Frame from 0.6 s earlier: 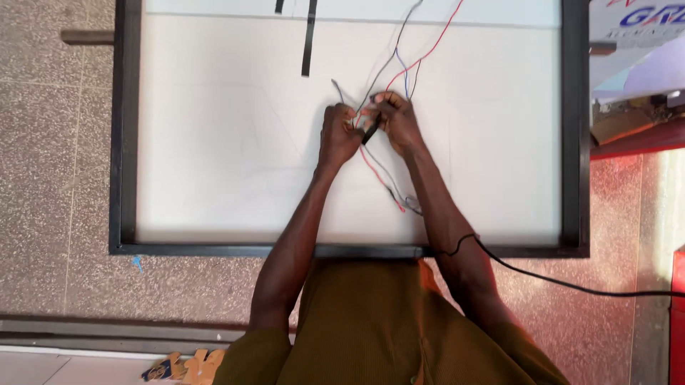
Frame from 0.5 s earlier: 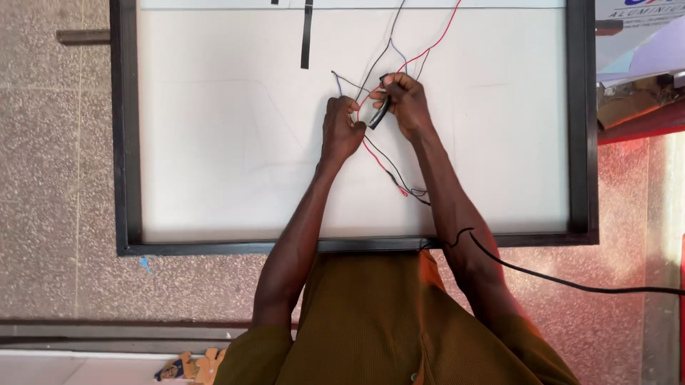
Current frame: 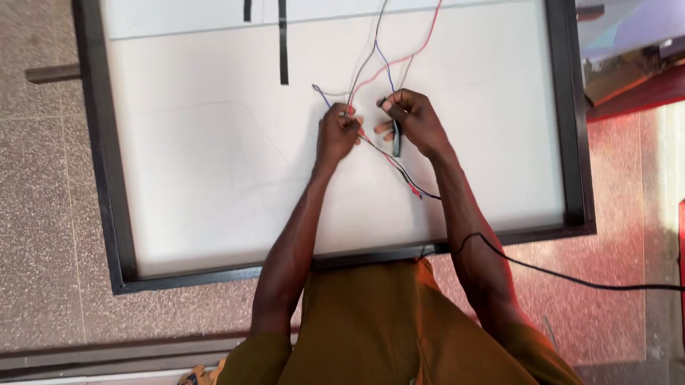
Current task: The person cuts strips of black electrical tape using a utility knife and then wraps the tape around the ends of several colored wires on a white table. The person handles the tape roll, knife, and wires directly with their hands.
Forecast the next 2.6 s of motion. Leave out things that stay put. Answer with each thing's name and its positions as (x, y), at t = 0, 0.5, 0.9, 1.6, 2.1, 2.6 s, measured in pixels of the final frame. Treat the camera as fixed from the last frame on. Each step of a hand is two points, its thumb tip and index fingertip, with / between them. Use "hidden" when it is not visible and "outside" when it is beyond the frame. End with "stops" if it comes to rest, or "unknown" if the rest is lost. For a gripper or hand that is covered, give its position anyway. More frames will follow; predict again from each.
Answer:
strip of black electrical tape: (397, 137) (414, 177) (411, 175) (406, 172) (419, 157) (355, 115)
bundle of red, black and blue wires: (350, 113) (356, 101) (362, 103) (357, 109) (350, 111) (340, 123)
left hand: (359, 120)/(355, 114) (355, 97)/(357, 97) (377, 100)/(386, 103) (350, 92)/(374, 105) (349, 108)/(356, 101) (334, 117)/(324, 110)
right hand: (382, 103)/(382, 107) (403, 164)/(401, 164) (401, 154)/(402, 154) (410, 178)/(410, 179) (422, 160)/(419, 161) (363, 117)/(354, 119)

